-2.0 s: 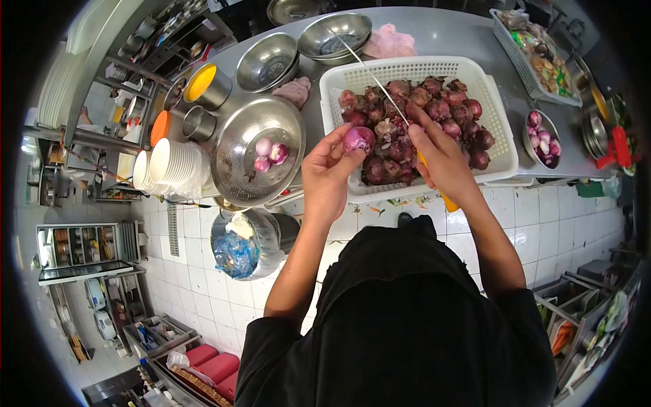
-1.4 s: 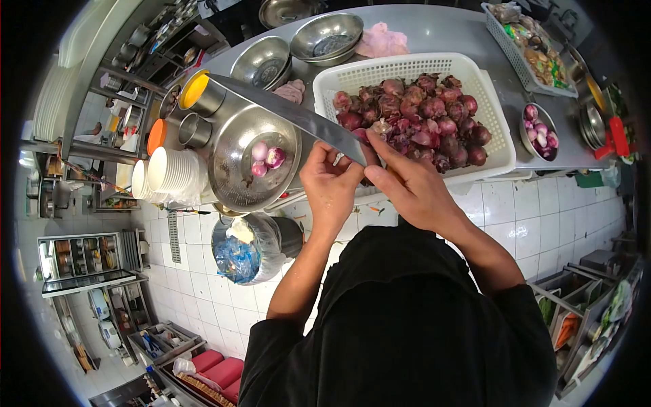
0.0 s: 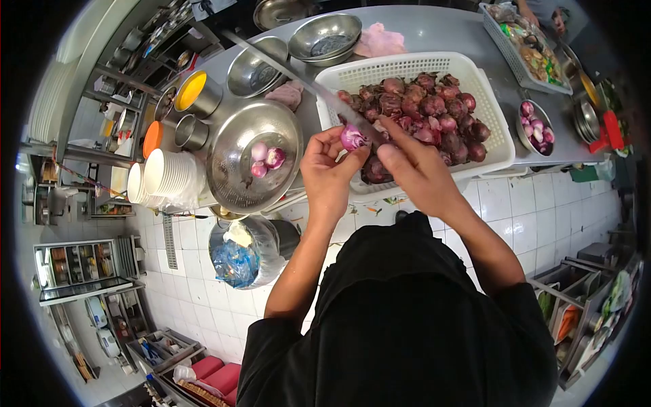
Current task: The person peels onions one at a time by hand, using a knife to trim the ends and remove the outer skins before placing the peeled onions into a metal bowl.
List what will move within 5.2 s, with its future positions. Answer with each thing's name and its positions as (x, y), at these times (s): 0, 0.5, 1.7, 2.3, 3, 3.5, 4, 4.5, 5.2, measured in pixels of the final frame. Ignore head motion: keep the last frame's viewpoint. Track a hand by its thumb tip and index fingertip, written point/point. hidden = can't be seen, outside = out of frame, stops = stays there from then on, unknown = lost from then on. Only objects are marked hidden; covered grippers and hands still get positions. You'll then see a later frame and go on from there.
long knife with yellow handle: (331, 100) (320, 123) (333, 133) (361, 122) (364, 133) (413, 132) (507, 111) (518, 109) (500, 110)
red onion: (354, 137) (350, 144) (321, 172) (325, 173) (310, 182) (293, 178) (280, 175) stops
left hand: (362, 150)/(344, 131) (359, 159)/(341, 140) (310, 192)/(299, 167) (301, 193)/(308, 162) (288, 206)/(285, 176) (297, 168)/(284, 149) (434, 109)/(446, 100) (442, 147)/(445, 126) (418, 121)/(418, 102)
right hand: (383, 153)/(385, 124) (369, 169)/(373, 134) (355, 153)/(366, 190) (379, 136)/(373, 165) (378, 144)/(370, 170) (434, 132)/(430, 180) (521, 127)/(507, 149) (534, 126)/(513, 123) (519, 123)/(498, 117)

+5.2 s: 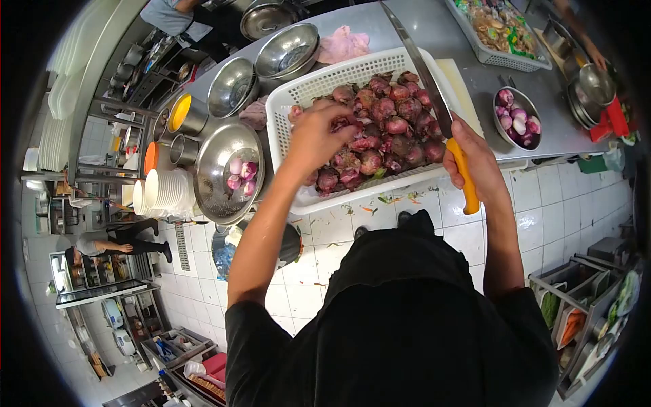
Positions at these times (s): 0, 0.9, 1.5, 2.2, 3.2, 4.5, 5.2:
long knife with yellow handle: (438, 106) (382, 129) (341, 158) (306, 131) (333, 117) (305, 129) (361, 110)
red onion: (340, 124) (319, 120) (295, 142) (323, 151) (335, 144) (326, 143) (312, 142)
left hand: (348, 133)/(347, 112) (337, 127)/(332, 100) (307, 136)/(311, 129) (333, 162)/(327, 132) (337, 149)/(330, 133) (337, 152)/(322, 136) (310, 154)/(306, 131)
right hand: (457, 119)/(442, 113) (410, 171)/(419, 142) (377, 194)/(391, 155) (337, 166)/(351, 135) (358, 142)/(352, 140) (342, 171)/(354, 135) (383, 116)/(388, 162)

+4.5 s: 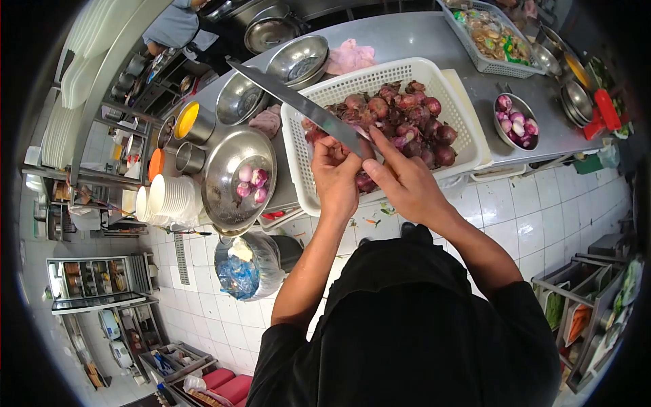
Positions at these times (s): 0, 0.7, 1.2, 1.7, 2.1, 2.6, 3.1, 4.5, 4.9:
long knife with yellow handle: (334, 126) (383, 111) (336, 122) (328, 134) (373, 100) (384, 107) (340, 126) (366, 126) (349, 131)
red onion: (349, 142) (338, 140) (335, 141) (344, 140) (347, 150) (352, 136) (351, 139) (352, 138) (355, 147)
left hand: (359, 151)/(345, 136) (336, 152)/(330, 131) (350, 144)/(337, 128) (358, 147)/(339, 133) (351, 163)/(332, 140) (341, 143)/(340, 121) (361, 150)/(348, 126) (347, 143)/(349, 130) (357, 147)/(355, 131)
right hand: (371, 165)/(377, 134) (404, 117)/(407, 160) (372, 161)/(381, 127) (366, 171)/(372, 133) (393, 129)/(386, 136) (402, 129)/(394, 123) (378, 166)/(384, 133) (391, 155)/(394, 137) (380, 168)/(391, 140)

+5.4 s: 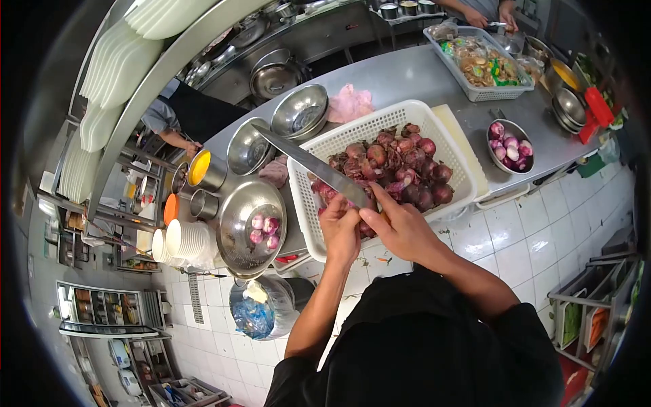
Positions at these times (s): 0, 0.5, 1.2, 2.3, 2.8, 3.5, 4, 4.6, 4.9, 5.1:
long knife with yellow handle: (341, 184) (343, 173) (384, 155) (337, 178) (354, 165) (344, 172) (376, 153) (367, 171) (341, 187) (341, 178)
left hand: (359, 206)/(357, 188) (365, 205)/(358, 181) (349, 198)/(349, 180) (344, 192)/(351, 185) (342, 194)/(352, 188) (348, 191)/(358, 186) (352, 203)/(356, 189) (363, 201)/(352, 184) stops
right hand: (367, 217)/(378, 186) (368, 204)/(377, 183) (396, 169)/(396, 164) (367, 213)/(373, 184) (379, 189)/(370, 184) (375, 201)/(368, 179) (392, 175)/(386, 173) (391, 193)/(394, 171) (377, 215)/(379, 186) (375, 209)/(375, 185)

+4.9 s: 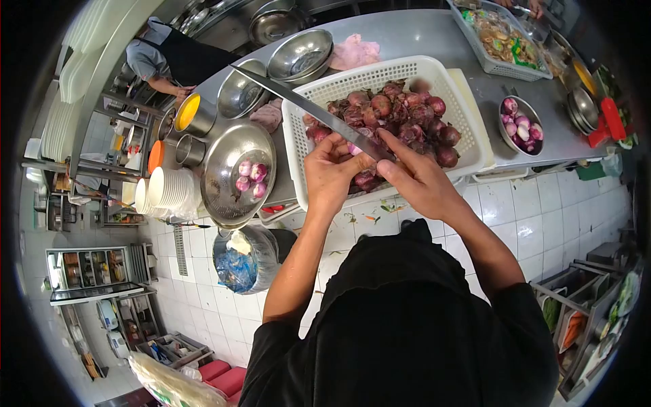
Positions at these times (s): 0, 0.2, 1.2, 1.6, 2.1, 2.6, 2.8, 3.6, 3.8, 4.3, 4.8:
long knife with yellow handle: (344, 130) (345, 121) (448, 92) (462, 88) (460, 88) (464, 89) (470, 87) (458, 100) (464, 98) (477, 111) (441, 128)
red onion: (359, 141) (358, 142) (408, 121) (421, 117) (414, 115) (414, 126) (397, 129) (232, 170) (238, 166) (253, 157) (253, 157)
red onion: hidden hidden (363, 97) (363, 97) (363, 97) (363, 97) (363, 97) (363, 97) (363, 97) (386, 93) (360, 91)
left hand: (370, 156)/(359, 133) (369, 154)/(353, 131) (429, 117)/(423, 101) (454, 112)/(445, 95) (447, 109)/(440, 96) (446, 119)/(445, 102) (425, 118)/(432, 105) (249, 158)/(229, 157) (290, 105)/(270, 98) (384, 106)/(388, 93) (360, 91)/(358, 77)
right hand: (383, 166)/(386, 135) (381, 160)/(381, 133) (472, 117)/(446, 127) (484, 115)/(459, 111) (484, 109)/(460, 106) (483, 109)/(462, 104) (484, 104)/(465, 98) (478, 109)/(458, 113) (482, 111)/(463, 109) (498, 133)/(479, 131) (468, 154)/(455, 142)

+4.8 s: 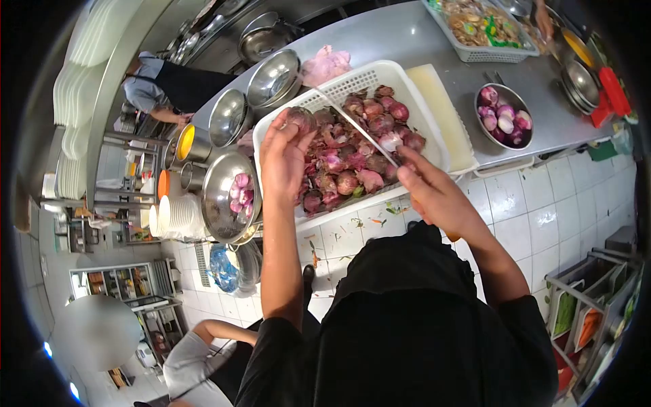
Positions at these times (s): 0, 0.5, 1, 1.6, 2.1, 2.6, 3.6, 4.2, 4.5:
long knife with yellow handle: (376, 146) (318, 172) (295, 160) (255, 179) (242, 193) (238, 188) (248, 178) (265, 175) (250, 179)
red onion: (300, 121) (275, 150) (294, 180) (269, 190) (263, 196) (262, 203) (269, 175) (284, 174) (277, 191)
left hand: (290, 126)/(292, 110) (269, 153)/(268, 141) (289, 190)/(281, 166) (264, 199)/(262, 178) (260, 205)/(257, 190) (260, 210)/(256, 191) (256, 183)/(262, 165) (278, 181)/(277, 165) (288, 188)/(284, 180)
right hand: (402, 172)/(401, 155) (350, 199)/(357, 168) (308, 182)/(320, 157) (267, 208)/(279, 182) (260, 223)/(273, 188) (255, 218)/(271, 189) (259, 201)/(275, 177) (295, 194)/(301, 161) (286, 201)/(279, 168)

